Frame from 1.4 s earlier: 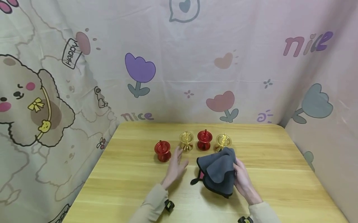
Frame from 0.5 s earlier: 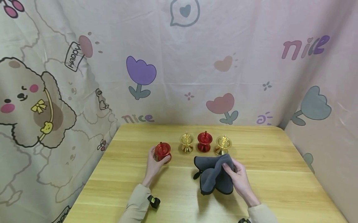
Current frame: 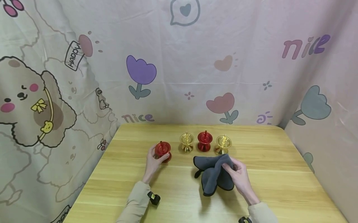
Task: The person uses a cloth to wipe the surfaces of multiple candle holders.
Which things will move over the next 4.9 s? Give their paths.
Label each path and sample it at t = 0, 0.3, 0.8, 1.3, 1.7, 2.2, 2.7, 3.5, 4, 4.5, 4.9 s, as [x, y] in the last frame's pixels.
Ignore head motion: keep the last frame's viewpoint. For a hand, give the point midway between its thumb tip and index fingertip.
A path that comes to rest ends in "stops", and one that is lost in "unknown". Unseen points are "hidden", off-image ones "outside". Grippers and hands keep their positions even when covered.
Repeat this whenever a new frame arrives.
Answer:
red candle holder: [163, 152] [166, 152] [186, 162] [196, 162] [196, 164] [196, 167] stops
gray and pink cloth: [214, 173] [214, 174] [214, 169] [213, 172] [210, 177] [210, 178] [213, 178] [212, 183] [214, 180] [209, 180] [206, 173]
left hand: [159, 151] [162, 149] [184, 158] [198, 159] [200, 163] [202, 165] [203, 166] [202, 167] [203, 166] [199, 164] [198, 165]
right hand: [218, 162] [220, 162] [220, 159] [211, 156] [202, 160] [202, 162] [209, 157] [202, 164] [208, 157] [204, 168] [204, 172]

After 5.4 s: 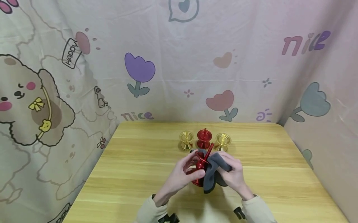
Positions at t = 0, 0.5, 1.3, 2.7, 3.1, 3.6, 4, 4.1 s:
left hand: [200, 162] [198, 166] [199, 167] [196, 167] stops

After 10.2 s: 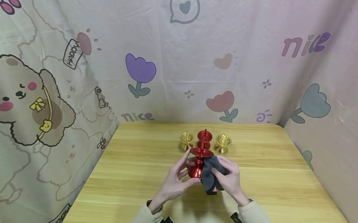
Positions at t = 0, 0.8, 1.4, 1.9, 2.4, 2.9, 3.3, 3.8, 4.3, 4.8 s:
red candle holder: [199, 162] [198, 161] [195, 159] [196, 158] [194, 158] stops
left hand: [192, 165] [190, 163] [187, 162] [188, 162] [190, 162] [187, 160] [186, 160] [189, 160] stops
right hand: [207, 166] [206, 166] [203, 173] [204, 173] [204, 172] [205, 169] stops

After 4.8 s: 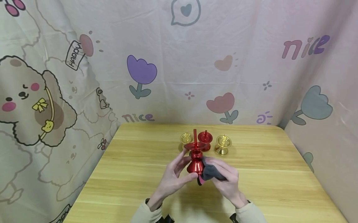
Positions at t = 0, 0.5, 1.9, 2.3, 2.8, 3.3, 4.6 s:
red candle holder: [196, 156] [195, 157] [196, 157] [195, 157] [193, 157] [173, 147] [166, 150]
gray and pink cloth: [210, 172] [211, 172] [210, 172] [209, 171] [209, 173] [219, 171] [229, 171]
left hand: [189, 161] [189, 161] [192, 164] [193, 164] [190, 164] [171, 153] [158, 154]
right hand: [204, 169] [204, 169] [205, 169] [205, 171] [202, 170] [216, 162] [229, 157]

